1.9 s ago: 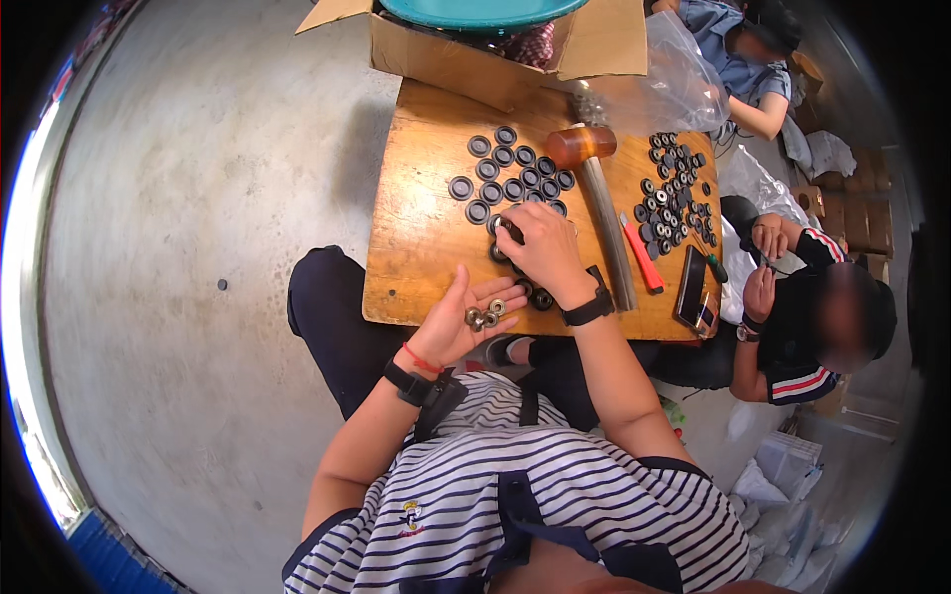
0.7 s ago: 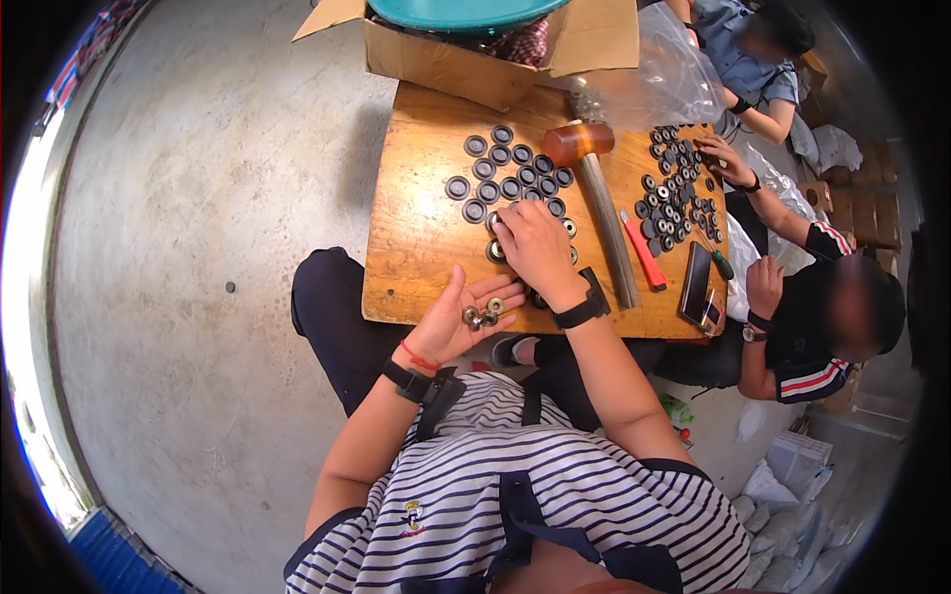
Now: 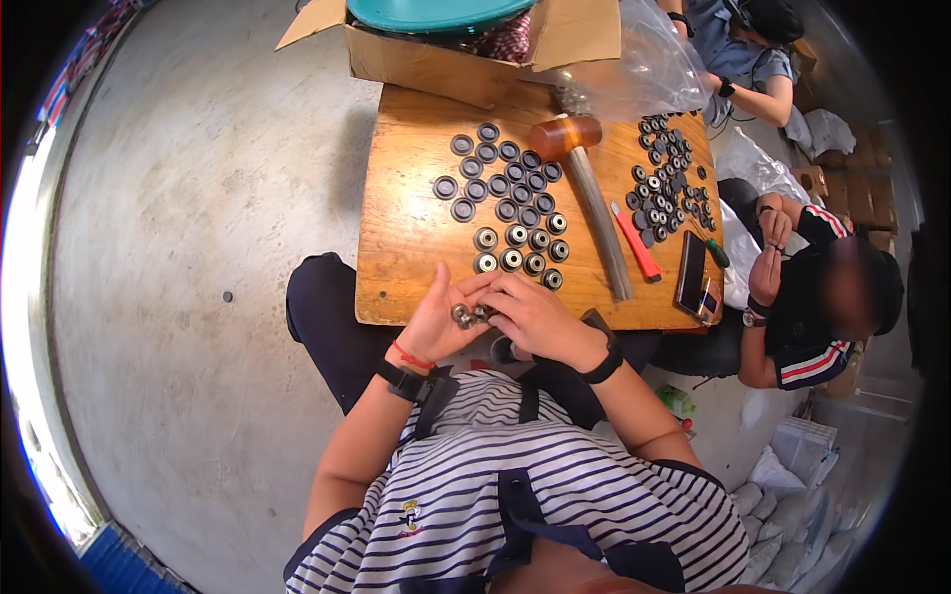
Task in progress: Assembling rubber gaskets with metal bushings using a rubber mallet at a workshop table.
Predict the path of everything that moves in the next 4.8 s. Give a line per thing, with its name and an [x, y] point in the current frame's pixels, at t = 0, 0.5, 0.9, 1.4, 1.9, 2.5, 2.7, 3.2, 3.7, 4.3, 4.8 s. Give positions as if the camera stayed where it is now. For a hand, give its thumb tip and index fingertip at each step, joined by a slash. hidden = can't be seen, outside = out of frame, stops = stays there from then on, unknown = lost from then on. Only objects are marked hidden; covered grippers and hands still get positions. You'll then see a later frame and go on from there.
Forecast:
handful of metal bushings: [470, 315] [469, 314] [467, 314] [465, 313] [464, 314] [464, 314] [462, 313] [463, 312] [458, 313] [449, 308] hidden
metal bushing: [484, 312] [511, 255] [530, 217] [531, 216] [531, 216] [531, 216] [531, 216] hidden hidden hidden hidden
metal bushing: hidden [482, 309] [481, 309] [481, 308] [563, 194] [550, 199] stops
right hand: [497, 319]/[484, 307] [522, 263]/[521, 244] [535, 225]/[536, 210] [493, 307]/[488, 288] [560, 204]/[565, 191] [543, 215]/[550, 199] [473, 322]/[473, 297] [513, 214]/[521, 202] [499, 214]/[512, 204] [495, 211]/[494, 211] [449, 319]/[451, 302]

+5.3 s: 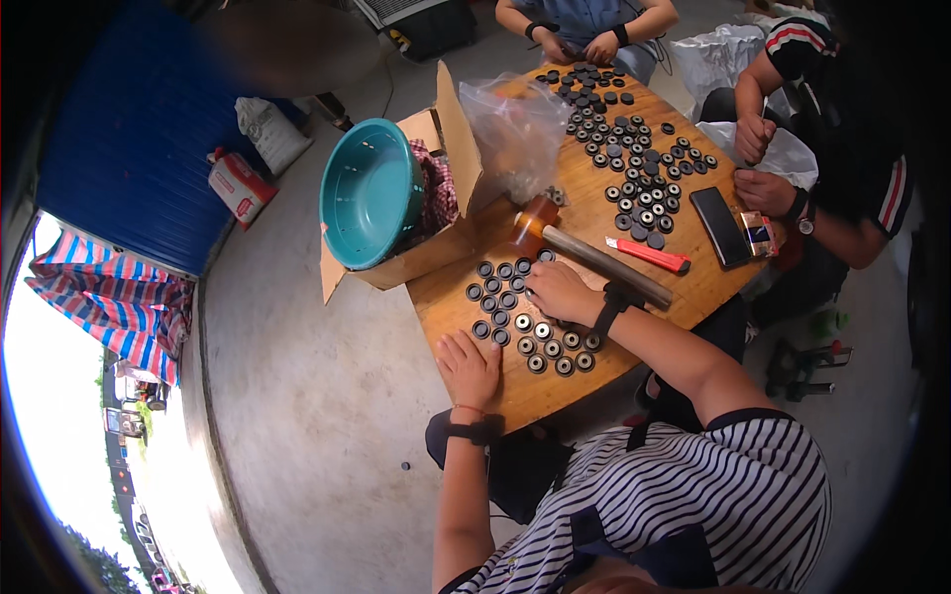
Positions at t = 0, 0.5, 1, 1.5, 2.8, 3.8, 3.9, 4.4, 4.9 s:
clear plastic bag of bushings: [516, 137] [516, 137] [521, 138] [522, 175] [544, 182] [576, 168] stops
handful of metal bushings: hidden hidden hidden hidden hidden [600, 187] [623, 215] [558, 439] [586, 425]
left hand: [497, 345]/[459, 331] [510, 350]/[463, 330] [513, 350]/[466, 333] [506, 351]/[459, 334] [507, 352]/[460, 336] [502, 343]/[458, 327] [499, 344]/[463, 331] [550, 408]/[574, 398] [565, 406]/[583, 397]
right hand: [535, 296]/[537, 292] [537, 291]/[536, 290] [518, 90]/[513, 85] [516, 175]/[520, 172] [512, 142]/[509, 151] [590, 166]/[593, 177] [615, 194]/[616, 205] [559, 441]/[556, 432] [590, 396]/[581, 383]

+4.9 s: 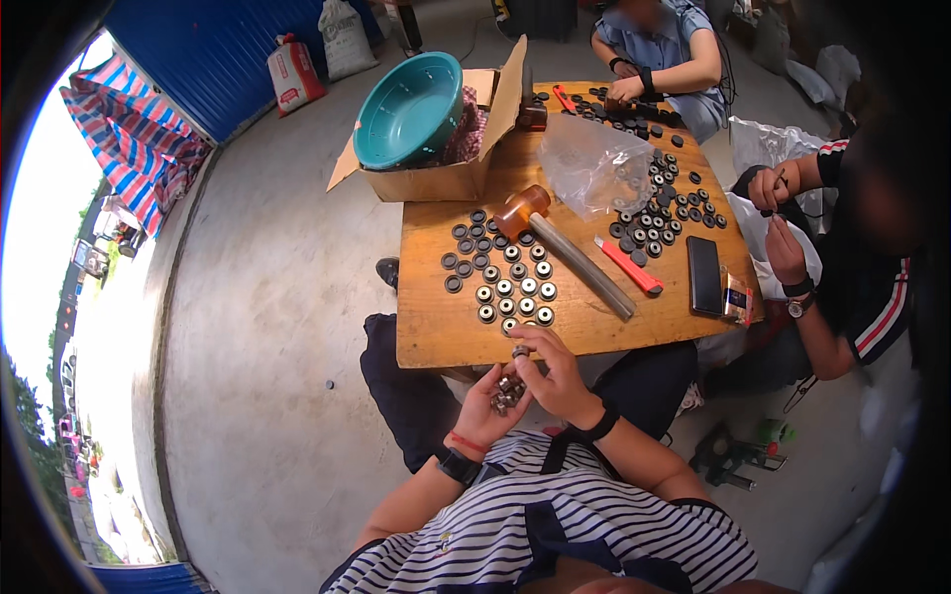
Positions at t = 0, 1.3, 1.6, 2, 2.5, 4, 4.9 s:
handful of metal bushings: [507, 394] hidden hidden [418, 344] [416, 333] [414, 331] [451, 343]
black rubber gasket: hidden hidden hidden [524, 240] [524, 240] [542, 230] hidden
left hand: [494, 367]/[514, 365] [488, 247]/[488, 239] [472, 256]/[470, 246] [424, 319]/[435, 323] [410, 314]/[417, 309] [417, 319]/[421, 310] [442, 319]/[463, 319]
right hand: [521, 359]/[518, 345] [516, 250]/[518, 247] [502, 241]/[505, 240] [576, 264]/[578, 258] [562, 256]/[565, 246] [549, 238]/[551, 228] [529, 252]/[535, 242]

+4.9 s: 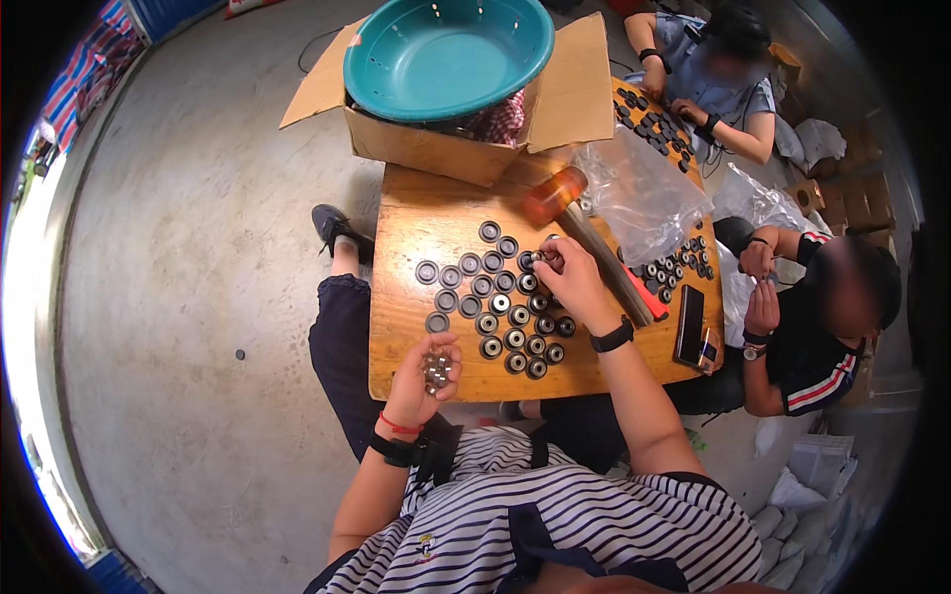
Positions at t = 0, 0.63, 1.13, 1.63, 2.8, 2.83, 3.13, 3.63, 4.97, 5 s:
handful of metal bushings: [435, 370] [438, 375] [468, 390] [440, 374] [459, 370] [461, 372] [459, 374] [454, 367] [438, 378] [438, 379]
left hand: [425, 338]/[450, 339] [428, 341]/[462, 344] [474, 357]/[482, 384] [433, 339]/[461, 347] [470, 346]/[475, 357] [473, 348]/[477, 359] [461, 341]/[473, 350] [435, 326]/[473, 338] [426, 341]/[453, 355] [425, 341]/[452, 355]
right hand: [537, 268]/[544, 255] [527, 272]/[532, 263] [484, 373]/[470, 360] [508, 288]/[508, 270] [484, 353]/[484, 332] [486, 354]/[487, 333] [480, 317]/[484, 299] [480, 309]/[486, 300] [446, 332]/[444, 321] [446, 332]/[445, 321]

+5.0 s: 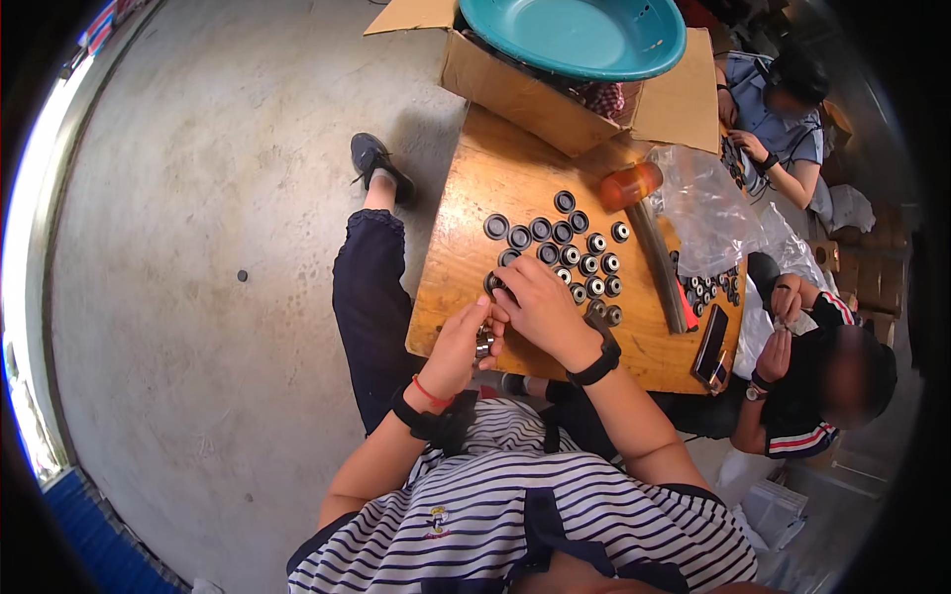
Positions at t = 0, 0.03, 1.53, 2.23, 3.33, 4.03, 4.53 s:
left hand: [479, 300]/[503, 320] [479, 299]/[503, 320] [462, 291]/[510, 292] [456, 290]/[506, 290] [456, 285]/[508, 288] [463, 287]/[516, 291] [457, 282]/[514, 289]
right hand: [501, 294]/[503, 282] [501, 295]/[503, 283] [518, 267]/[524, 250] [513, 318]/[512, 299] [533, 295]/[537, 275] [529, 240]/[532, 223] [525, 248]/[524, 232]

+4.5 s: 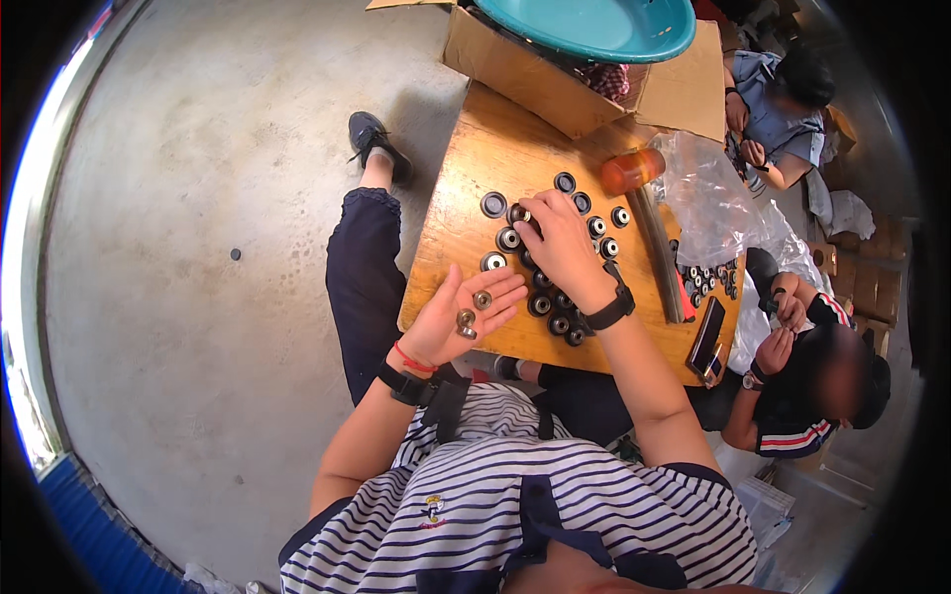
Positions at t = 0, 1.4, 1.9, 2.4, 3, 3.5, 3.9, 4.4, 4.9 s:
left hand: [451, 261]/[509, 270] [449, 257]/[516, 275] [454, 262]/[511, 270] [461, 267]/[512, 273] [461, 268]/[512, 275] [444, 261]/[503, 275] [449, 263]/[503, 273] [444, 261]/[495, 270] [421, 253]/[475, 265]
right hand: [522, 229]/[522, 213] [496, 212]/[500, 202] [482, 326]/[475, 309] [541, 237]/[544, 221] [543, 211]/[547, 200] [478, 318]/[480, 298] [563, 221]/[571, 210] [551, 219]/[559, 210] [708, 244]/[707, 240]

